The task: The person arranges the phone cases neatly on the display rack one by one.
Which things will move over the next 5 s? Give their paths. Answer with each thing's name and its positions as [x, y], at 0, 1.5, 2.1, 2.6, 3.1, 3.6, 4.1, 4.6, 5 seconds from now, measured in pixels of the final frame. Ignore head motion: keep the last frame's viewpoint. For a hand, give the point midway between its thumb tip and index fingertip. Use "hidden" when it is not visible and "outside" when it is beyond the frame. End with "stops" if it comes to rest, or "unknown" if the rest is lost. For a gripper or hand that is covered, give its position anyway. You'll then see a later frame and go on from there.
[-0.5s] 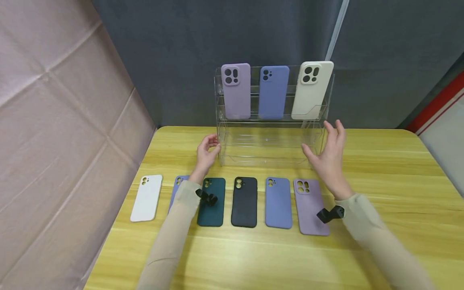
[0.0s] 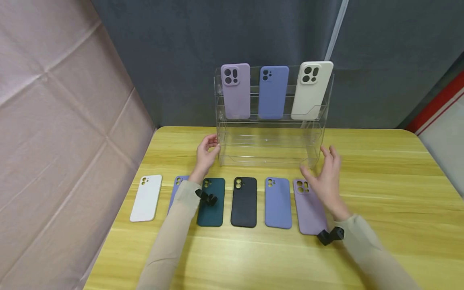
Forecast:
lilac phone case: [310, 207] [310, 207] [312, 206] [313, 191] [303, 176] [283, 154] [265, 130] [253, 117] [248, 111]
right hand: [314, 158] [304, 182] [305, 182] [306, 168] [297, 153] [277, 132] [258, 110] [247, 97] [244, 92]

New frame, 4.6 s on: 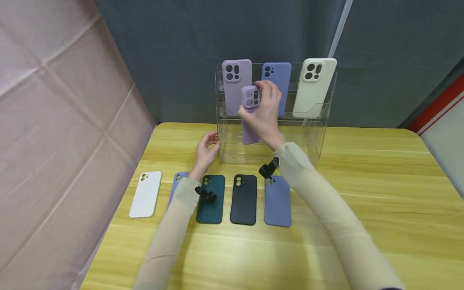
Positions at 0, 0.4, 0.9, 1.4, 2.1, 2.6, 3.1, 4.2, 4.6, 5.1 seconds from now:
lilac phone case: [254, 114] [249, 108] [246, 110] [242, 115] [238, 116] stops
right hand: [249, 94] [245, 89] [241, 92] [236, 98] [231, 99] [232, 99] [245, 108] [262, 145] [266, 161] [270, 176]

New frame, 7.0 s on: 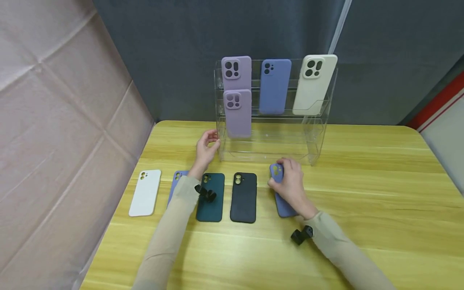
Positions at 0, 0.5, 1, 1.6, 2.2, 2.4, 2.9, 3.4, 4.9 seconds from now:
periwinkle blue phone case: [286, 190] [289, 174] [285, 144] [276, 111] [273, 106] [273, 109] [272, 114] stops
right hand: [276, 171] [280, 154] [279, 123] [271, 91] [269, 87] [268, 91] [266, 96] [265, 97] [325, 121]

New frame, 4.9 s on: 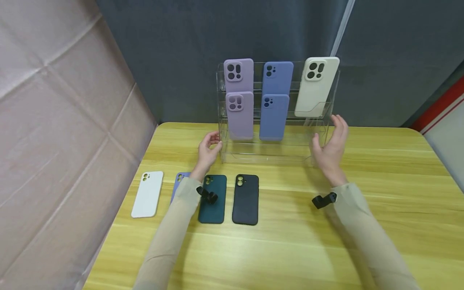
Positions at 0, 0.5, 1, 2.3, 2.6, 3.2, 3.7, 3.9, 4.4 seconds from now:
white phone case: [147, 194] [147, 194] [147, 194] [147, 194] [147, 194] [149, 194] [157, 182] [161, 177] [176, 166]
left hand: [220, 137] [220, 137] [217, 137] [155, 170] [154, 173] [157, 174] [165, 161] [170, 156] [187, 144]
right hand: [327, 123] [329, 135] stops

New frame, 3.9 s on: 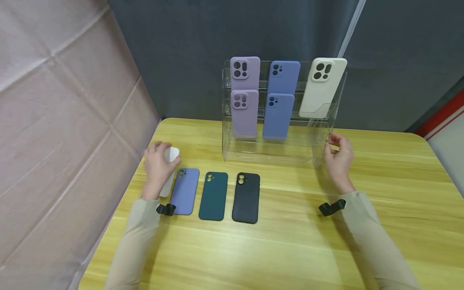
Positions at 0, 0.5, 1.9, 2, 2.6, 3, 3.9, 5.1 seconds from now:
white phone case: [163, 172] [179, 161] [285, 125] [292, 119] [320, 103] [318, 107] [314, 119] [312, 119]
left hand: [172, 151] [190, 140] [302, 106] [310, 101] [339, 83] [337, 84] [331, 97] [328, 97]

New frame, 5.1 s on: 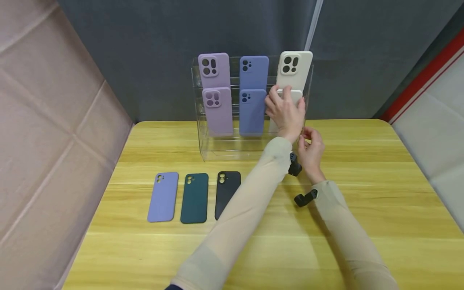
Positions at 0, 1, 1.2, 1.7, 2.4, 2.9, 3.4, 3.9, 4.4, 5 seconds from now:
periwinkle blue phone case: [163, 197] [163, 197] [163, 197] [163, 197] [163, 197] [163, 197] [163, 197] [163, 196] [163, 193] [171, 178]
left hand: [298, 90] [301, 92] [301, 96] [285, 110] [242, 125] [203, 138] [172, 157] [172, 175] [173, 173] [181, 157]

